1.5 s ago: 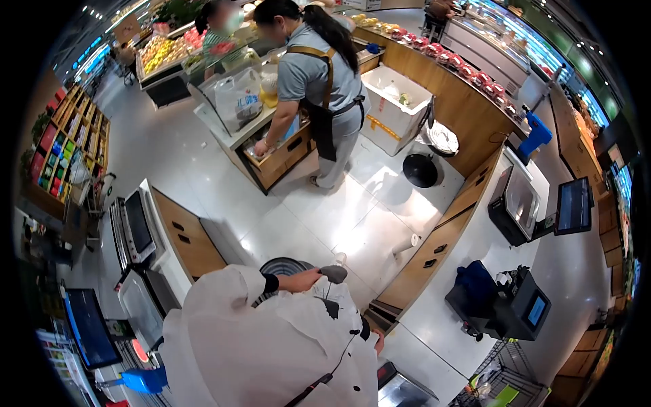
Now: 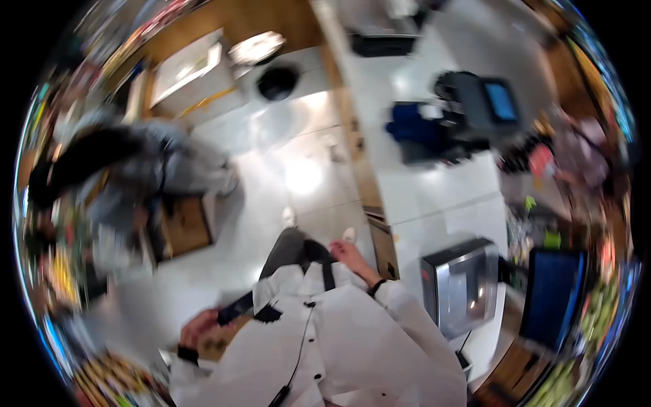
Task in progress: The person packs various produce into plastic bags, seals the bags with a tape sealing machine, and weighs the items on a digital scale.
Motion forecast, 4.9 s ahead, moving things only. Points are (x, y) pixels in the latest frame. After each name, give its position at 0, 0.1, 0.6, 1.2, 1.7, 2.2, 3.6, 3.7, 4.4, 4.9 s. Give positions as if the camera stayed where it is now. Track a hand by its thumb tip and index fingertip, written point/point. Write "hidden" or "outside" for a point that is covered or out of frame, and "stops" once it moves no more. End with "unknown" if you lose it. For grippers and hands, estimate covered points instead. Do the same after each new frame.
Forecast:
dark smartphone: (234, 309) (237, 276) (313, 230) (311, 218) hidden hidden hidden hidden hidden hidden
plastic bag of round golden pears: hidden hidden (553, 257) (553, 257) (553, 257) (525, 187) (546, 308) (534, 316) (501, 317) (502, 315)
left hand: (212, 316)/(222, 309) (218, 293)/(230, 280) (286, 242)/(306, 205) (311, 229)/(313, 220) (315, 267)/(324, 258) (348, 233)/(352, 227) (381, 240)/(384, 239) (381, 248)/(384, 247) (393, 263)/(395, 261) (381, 250)/(382, 248)
right hand: (332, 246)/(331, 245) (315, 243)/(312, 242) (300, 227)/(322, 216) (379, 249)/(390, 242) (467, 244)/(476, 239) (466, 172)/(480, 178) (530, 311)/(525, 309) (528, 318)/(522, 314) (509, 329)/(503, 325) (493, 335)/(501, 337)

